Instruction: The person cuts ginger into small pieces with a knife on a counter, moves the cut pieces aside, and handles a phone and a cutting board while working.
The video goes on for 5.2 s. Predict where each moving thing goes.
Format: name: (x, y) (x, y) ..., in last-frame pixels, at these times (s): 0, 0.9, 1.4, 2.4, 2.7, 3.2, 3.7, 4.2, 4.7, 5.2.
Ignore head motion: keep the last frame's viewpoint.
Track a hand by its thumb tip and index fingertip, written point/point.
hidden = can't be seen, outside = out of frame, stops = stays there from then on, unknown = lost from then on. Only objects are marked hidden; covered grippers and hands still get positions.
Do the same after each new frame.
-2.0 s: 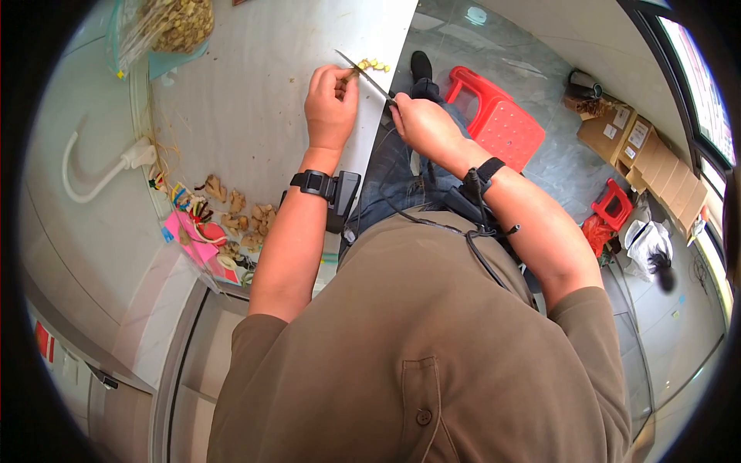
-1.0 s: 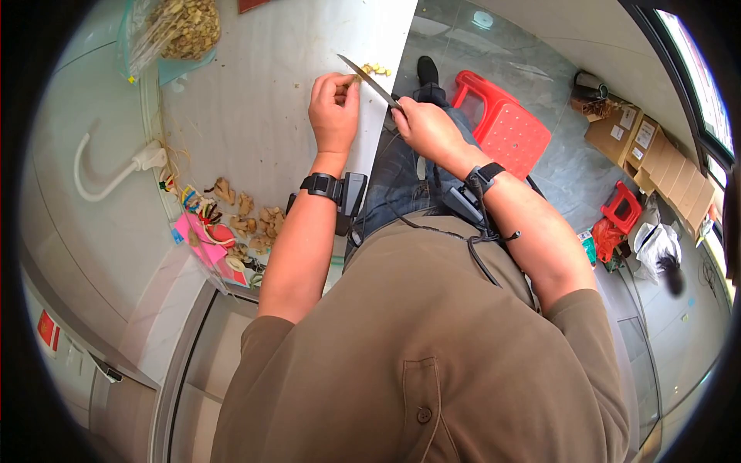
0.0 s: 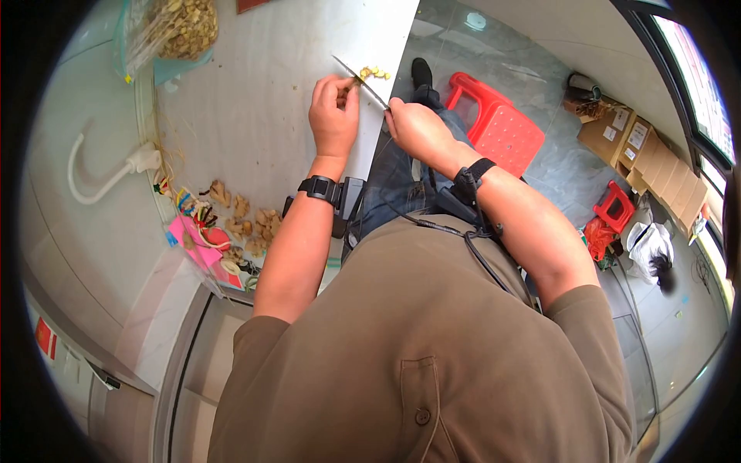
right hand: (387, 115)/(398, 116) (391, 118)/(401, 121) (393, 121)/(404, 122) (391, 123)/(401, 127) (397, 127)/(406, 129) (389, 124)/(396, 126) stops

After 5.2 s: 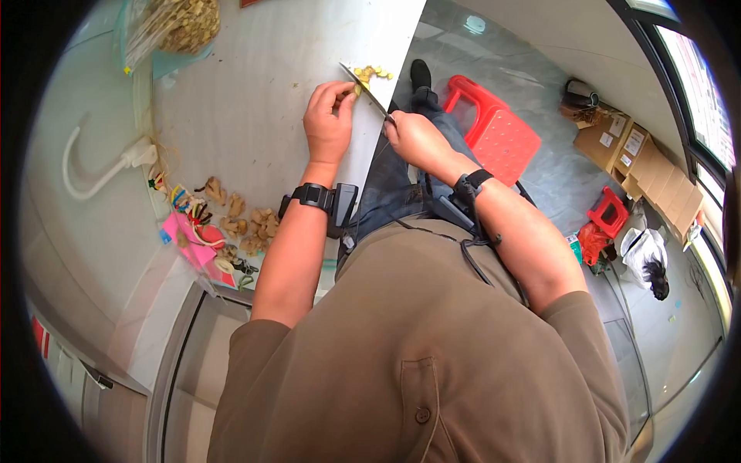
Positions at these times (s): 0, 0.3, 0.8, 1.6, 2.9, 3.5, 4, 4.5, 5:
kitchen knife with black handle: (372, 98) (374, 97) (377, 99) (374, 94) (380, 64) (379, 64) (369, 82) (368, 89) (361, 87)
right hand: (387, 126)/(395, 129) (386, 120)/(397, 124) (389, 122)/(399, 125) (382, 127)/(380, 133) (399, 81)/(381, 99) (391, 93)/(390, 109) (389, 109)/(399, 112) (390, 116)/(404, 115) (382, 112)/(396, 110)

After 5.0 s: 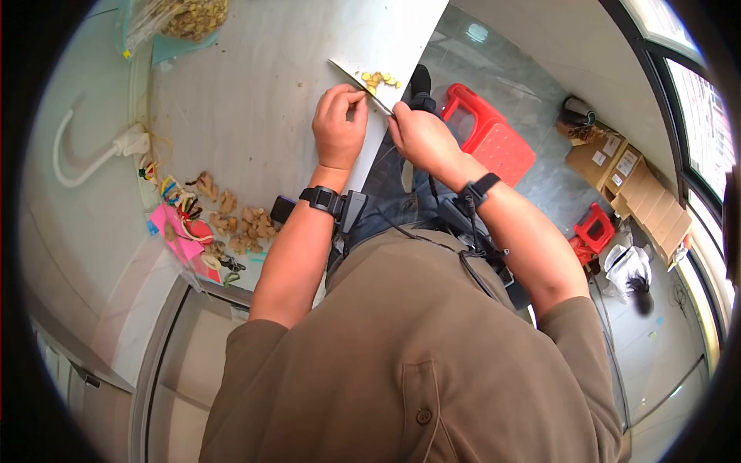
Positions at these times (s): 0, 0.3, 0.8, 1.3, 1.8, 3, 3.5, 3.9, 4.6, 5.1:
kitchen knife with black handle: (369, 94) (372, 94) (380, 100) (382, 107) (368, 97) (376, 107) (371, 105) (367, 99) (373, 108) (359, 98)
right hand: (389, 122)/(402, 121) (391, 125)/(405, 125) (398, 131)/(411, 131) (402, 138)/(414, 139) (387, 126)/(400, 124) (394, 136)/(405, 135) (390, 136)/(401, 136) (383, 128)/(394, 128) (393, 137)/(403, 136) (379, 126)/(391, 125)

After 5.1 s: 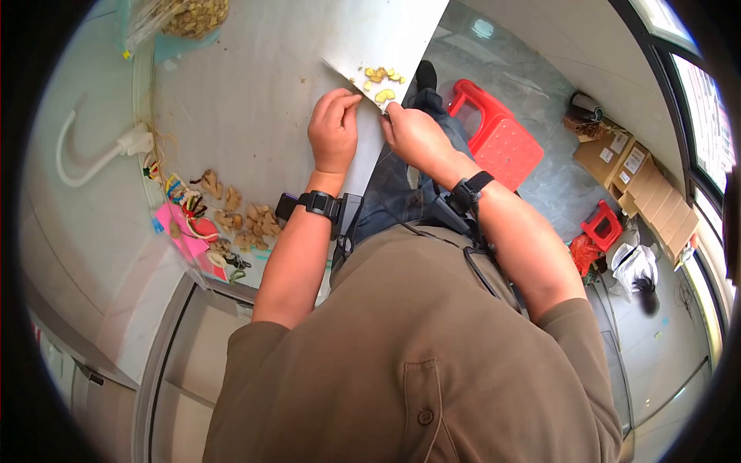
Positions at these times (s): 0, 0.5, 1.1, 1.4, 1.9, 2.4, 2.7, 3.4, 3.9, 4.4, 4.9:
kitchen knife with black handle: (362, 94) (374, 103) (373, 104) (370, 100) (375, 106) (372, 102) (364, 97) (362, 96) (374, 101) stops
left hand: (355, 102)/(356, 97) (352, 101)/(352, 96) (351, 102)/(353, 96) (352, 102)/(352, 96) (350, 101)/(349, 95) (352, 101)/(351, 96) (354, 104)/(354, 99) (348, 114)/(341, 105) (358, 101)/(353, 98) (351, 108)/(349, 104) (354, 102)/(352, 98)
right hand: (383, 122)/(395, 121) (394, 133)/(405, 133) (391, 135)/(402, 135) (386, 130)/(395, 132) (401, 127)/(406, 144) (392, 128)/(406, 138) (380, 121)/(395, 133) (382, 120)/(392, 131) (394, 126)/(405, 137) stops

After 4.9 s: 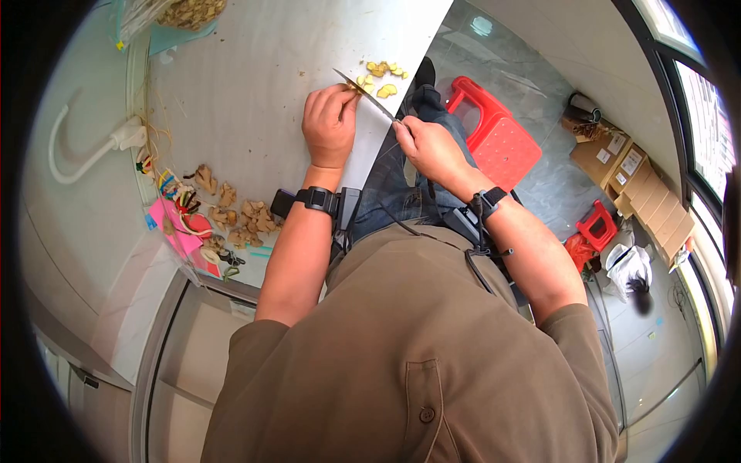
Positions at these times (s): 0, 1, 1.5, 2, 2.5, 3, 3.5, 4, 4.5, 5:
kitchen knife with black handle: (373, 101) (372, 100) (364, 92) (366, 98) (367, 98) (358, 94) (358, 90) (378, 95) (377, 100) (368, 94)
piece of ginger: (353, 89) (353, 90) (351, 90) (348, 89) (349, 89) (339, 83) (354, 94) stops
left hand: (355, 96)/(353, 92) (354, 97)/(352, 95) (353, 99)/(351, 95) (349, 99)/(348, 96) (348, 99)/(348, 95) (332, 92)/(336, 88) (351, 106)/(358, 102) (356, 99)/(355, 95) stops
right hand: (395, 127)/(405, 137) (396, 128)/(411, 133) (379, 117)/(396, 126) (386, 126)/(401, 134) (386, 127)/(402, 133) (374, 118)/(388, 125) (379, 116)/(393, 124) (392, 122)/(403, 132) (396, 128)/(407, 136) (383, 121)/(395, 129)

